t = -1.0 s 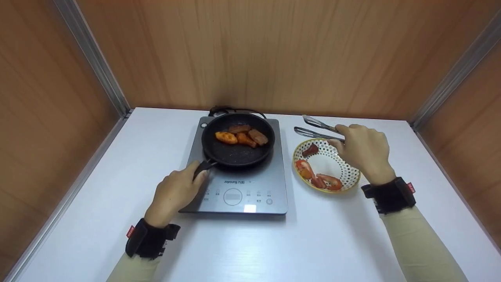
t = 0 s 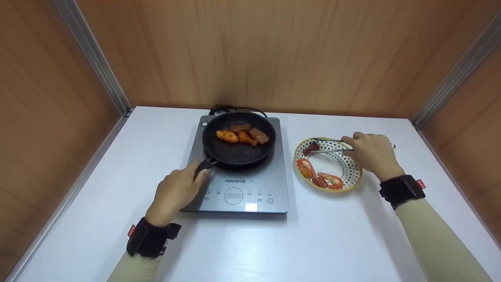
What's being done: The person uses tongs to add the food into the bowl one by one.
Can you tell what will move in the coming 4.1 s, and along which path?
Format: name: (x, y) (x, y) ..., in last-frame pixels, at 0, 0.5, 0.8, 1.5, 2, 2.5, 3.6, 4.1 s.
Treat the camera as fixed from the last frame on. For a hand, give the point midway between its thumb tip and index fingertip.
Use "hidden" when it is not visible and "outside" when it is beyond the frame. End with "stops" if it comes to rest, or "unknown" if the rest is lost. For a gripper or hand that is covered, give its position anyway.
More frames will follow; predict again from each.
metal tongs: (337, 146) (335, 149) (336, 147) (336, 149) (340, 152) (341, 153) (322, 141) (295, 135)
dark red meat piece: (311, 148) (311, 148) (311, 151) (311, 152) (314, 151) (315, 149) (293, 133) (264, 128)
right hand: (340, 147) (340, 150) (339, 149) (341, 151) (346, 155) (348, 158) (330, 146) (302, 141)

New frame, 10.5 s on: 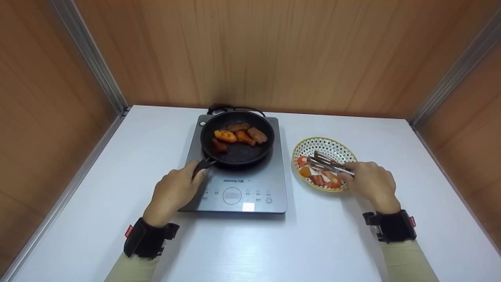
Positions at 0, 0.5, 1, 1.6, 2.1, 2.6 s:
metal tongs: (333, 165) (332, 164) (332, 163) (333, 162) (335, 158) (330, 154)
orange and white shrimp: (305, 162) (306, 160) (306, 160) (306, 159) (306, 152) (302, 147)
right hand: (337, 171) (337, 170) (338, 170) (338, 169) (340, 165) (337, 161)

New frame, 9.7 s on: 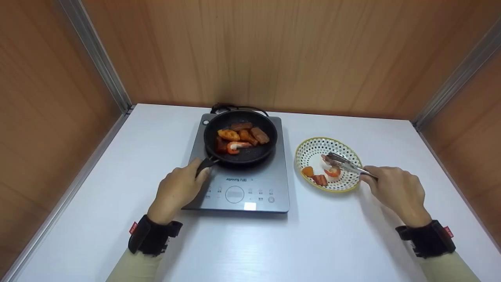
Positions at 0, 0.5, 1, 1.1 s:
metal tongs: (350, 165) (328, 145) (294, 134) (286, 135)
orange and white shrimp: (331, 168) (307, 147) (272, 139) (265, 141)
right hand: (359, 174) (336, 152) (302, 142) (295, 142)

